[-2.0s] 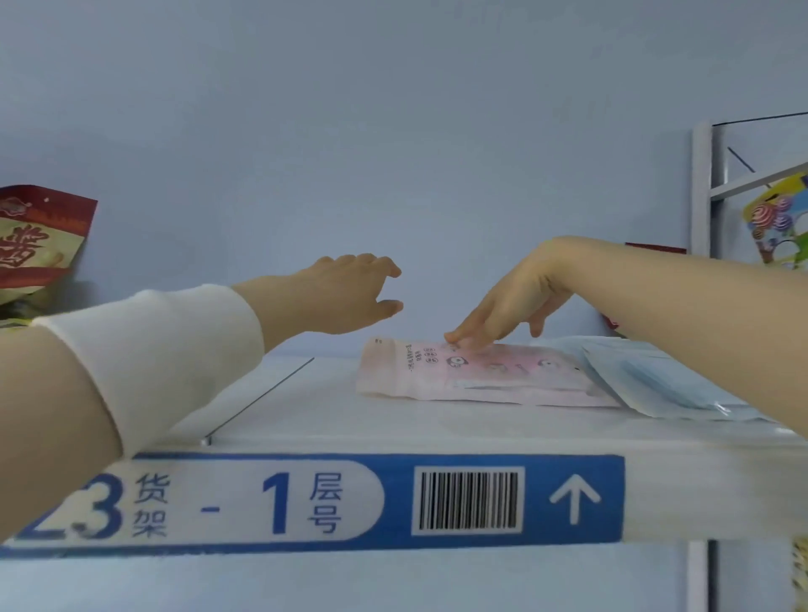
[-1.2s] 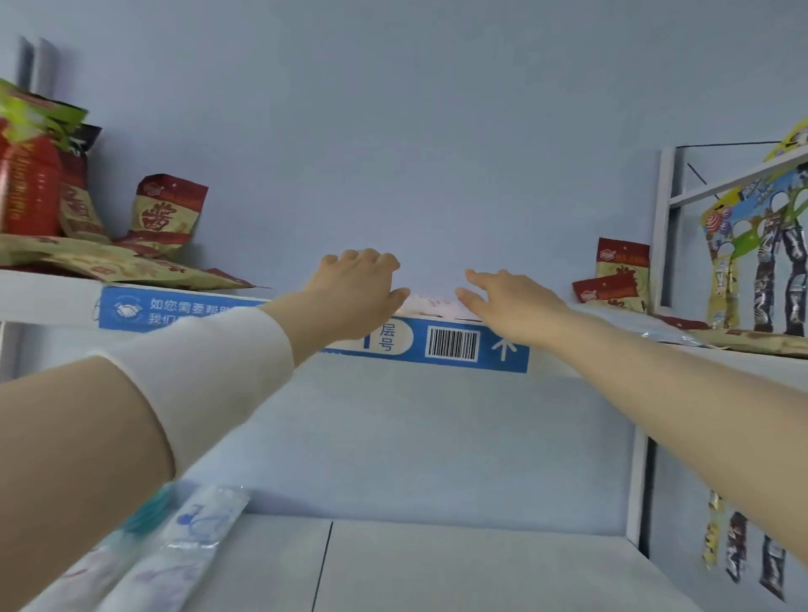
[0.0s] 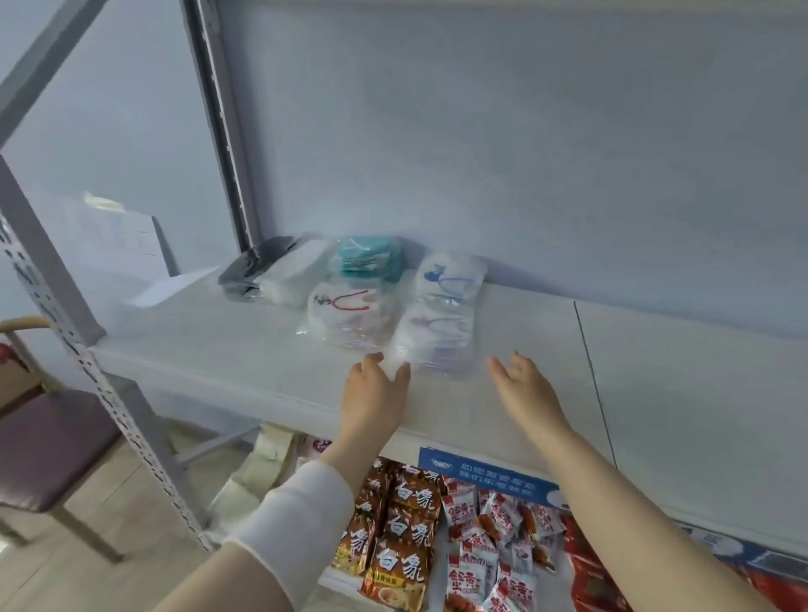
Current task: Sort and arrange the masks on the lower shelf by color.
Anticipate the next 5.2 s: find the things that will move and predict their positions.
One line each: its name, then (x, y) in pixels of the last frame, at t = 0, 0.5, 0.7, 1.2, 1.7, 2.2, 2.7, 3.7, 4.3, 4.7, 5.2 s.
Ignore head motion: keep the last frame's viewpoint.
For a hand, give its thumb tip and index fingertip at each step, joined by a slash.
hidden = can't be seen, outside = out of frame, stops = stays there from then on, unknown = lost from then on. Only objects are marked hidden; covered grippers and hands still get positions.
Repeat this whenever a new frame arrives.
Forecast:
stack of white masks with purple loops: (436, 336) (436, 341) (439, 352) (450, 330) (479, 327) (764, 414) outside outside outside stops
left hand: (404, 363)/(379, 353) (414, 345)/(389, 352) (422, 354)/(399, 359) (435, 334)/(427, 306) (469, 317)/(462, 307) (762, 386)/(752, 388) outside outside outside outside (581, 316)/(565, 285)
right hand: (485, 359)/(509, 347) (455, 349)/(466, 349) (449, 362)/(468, 353) (455, 359)/(478, 323) (481, 348)/(498, 332) (795, 439)/(797, 438) outside outside outside outside (639, 337)/(640, 306)

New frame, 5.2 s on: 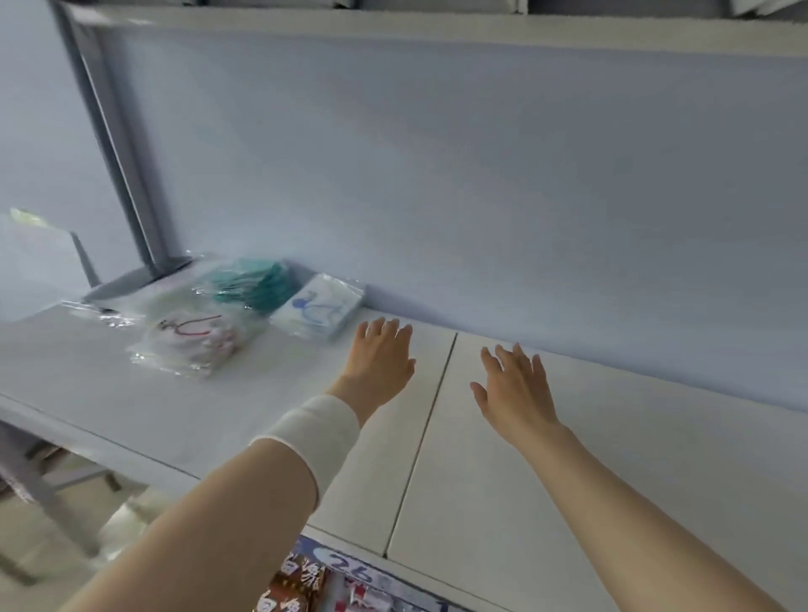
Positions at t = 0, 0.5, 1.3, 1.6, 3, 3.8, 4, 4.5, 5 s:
stack of white masks with blue loops: (318, 307) (318, 307) (331, 315) (330, 319) (338, 306) (721, 488) (805, 500) outside outside
left hand: (416, 351)/(409, 318) (294, 292)/(277, 280) (326, 299)/(318, 309) (326, 294)/(312, 296) (335, 287)/(329, 285) (701, 428)/(686, 438) (782, 433)/(764, 447) (807, 415)/(787, 421) (790, 401)/(770, 419)
right hand: (474, 376)/(487, 342) (352, 317)/(379, 315) (340, 323)/(342, 321) (340, 325)/(348, 324) (342, 321)/(357, 317) (776, 509)/(783, 533) outside outside outside

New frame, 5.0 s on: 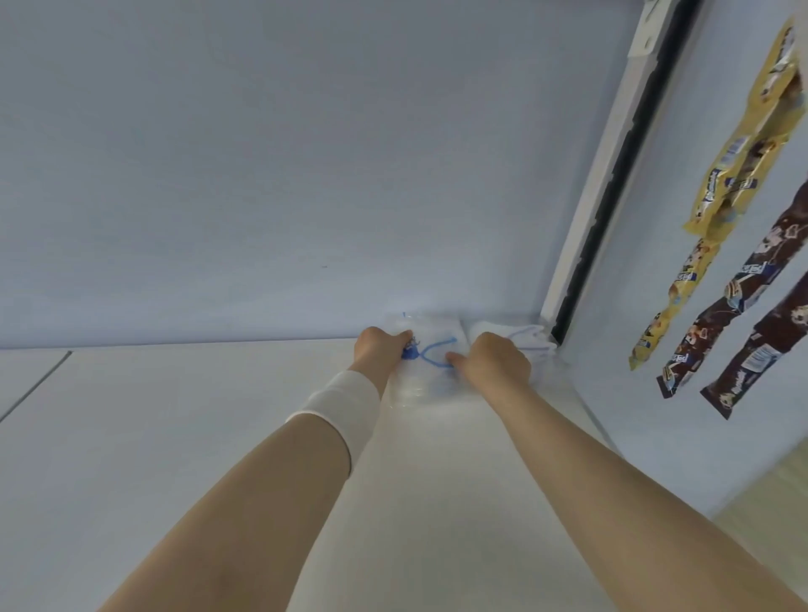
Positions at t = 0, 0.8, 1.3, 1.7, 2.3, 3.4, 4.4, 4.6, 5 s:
stack of white masks with red loops: outside outside outside outside outside outside outside outside (219, 403)
left hand: (409, 331)/(396, 353) (370, 315)/(348, 298) outside outside outside outside outside (13, 425)/(49, 437) (247, 368)/(237, 375)
right hand: (452, 348)/(478, 352) (418, 322)/(440, 315) (37, 381)/(90, 342) outside outside outside outside (54, 482)/(56, 482) (265, 396)/(269, 411)

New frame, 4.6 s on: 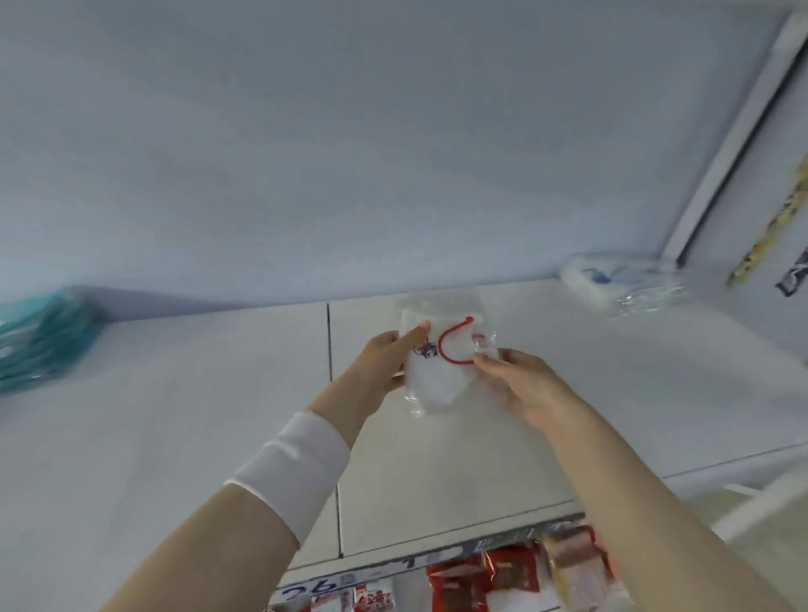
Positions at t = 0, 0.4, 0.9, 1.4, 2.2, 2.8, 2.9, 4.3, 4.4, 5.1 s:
stack of white masks with red loops: (447, 351) (532, 315) (534, 295) (530, 298) (549, 289) stops
stack of teal masks: (44, 338) (44, 338) (44, 338) (44, 338) (44, 338) (44, 338) (44, 338) (44, 369) (41, 371) (230, 329)
left hand: (430, 327)/(427, 341) (517, 293)/(514, 298) (527, 276)/(516, 285) (518, 279)/(504, 293) (314, 308)/(300, 273) outside outside outside outside (213, 297)/(217, 304)
right hand: (473, 359)/(470, 360) (555, 305)/(562, 315) (580, 285)/(583, 277) (582, 284)/(570, 277) (380, 311)/(386, 290) (126, 332)/(144, 320) (91, 322)/(125, 316) (24, 398)/(74, 340) (10, 402)/(58, 344) (221, 346)/(232, 331)

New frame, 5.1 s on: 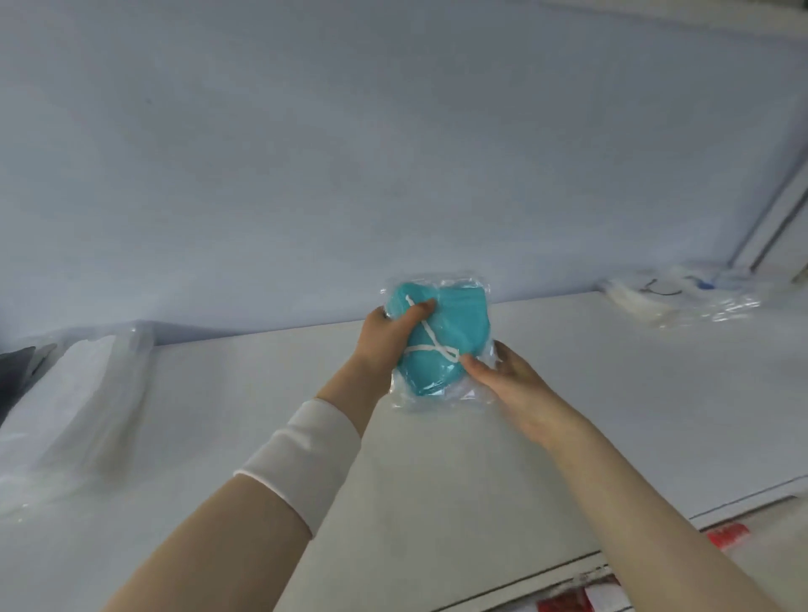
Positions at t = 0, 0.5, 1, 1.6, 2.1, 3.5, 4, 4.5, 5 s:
stack of teal masks: (438, 337) (596, 332) (587, 314) (583, 301) (586, 301) hidden hidden hidden hidden
stack of long plain white masks: (73, 410) (73, 410) (73, 410) (73, 410) (73, 410) (73, 410) (93, 404) (137, 354) (133, 335)
left hand: (434, 307)/(428, 313) (604, 302)/(586, 321) (588, 288)/(585, 300) (593, 265)/(582, 288) (587, 281)/(569, 295) (1, 433)/outside (38, 420)/(52, 407) (85, 347)/(111, 328) (89, 349)/(86, 326)
right hand: (456, 353)/(451, 339) (631, 332)/(627, 341) (619, 298)/(630, 309) (626, 290)/(615, 278) (624, 287)/(615, 274) (83, 408)/(151, 384) (93, 411)/(111, 409) (131, 393)/(164, 339) (121, 395)/(159, 338)

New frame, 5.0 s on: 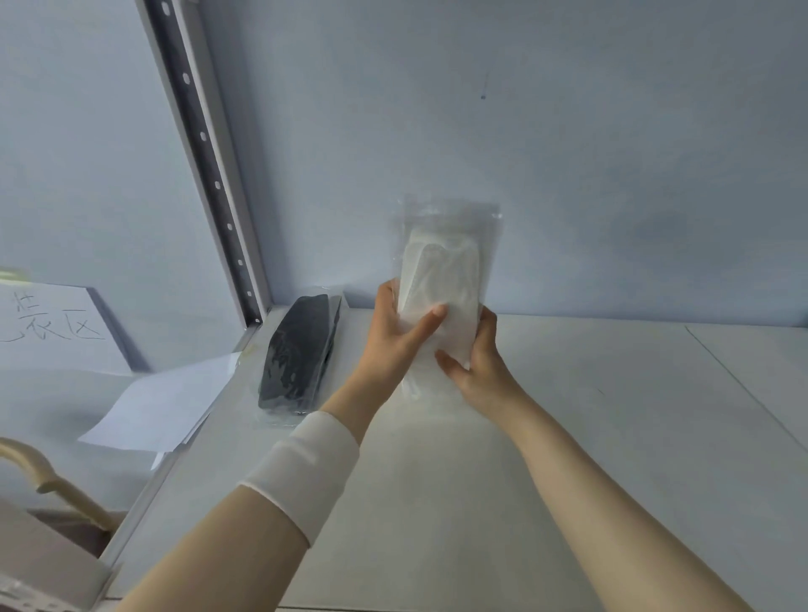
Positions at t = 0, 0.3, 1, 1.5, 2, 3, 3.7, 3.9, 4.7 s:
stack of long plain white masks: (442, 300) (455, 288) (755, 324) (777, 331) (722, 340) (701, 334) (701, 334) (701, 334) hidden
stack of long black masks: (299, 355) (299, 355) (299, 355) (299, 355) (299, 355) (299, 355) (299, 355) (299, 355) (316, 352)
left hand: (448, 308)/(421, 287) (463, 284)/(446, 273) outside/(768, 301) (796, 292)/(774, 302) (726, 323)/(698, 336) (716, 316)/(677, 288) (462, 331)/(434, 301) (410, 338)/(382, 310) (301, 332)/(293, 355)
right hand: (436, 349)/(460, 306) (452, 342)/(469, 312) (790, 383)/(776, 371) outside (796, 338)/(774, 318) (803, 302)/(772, 282) (525, 335)/(525, 309) (465, 329)/(467, 305) (317, 363)/(337, 338)

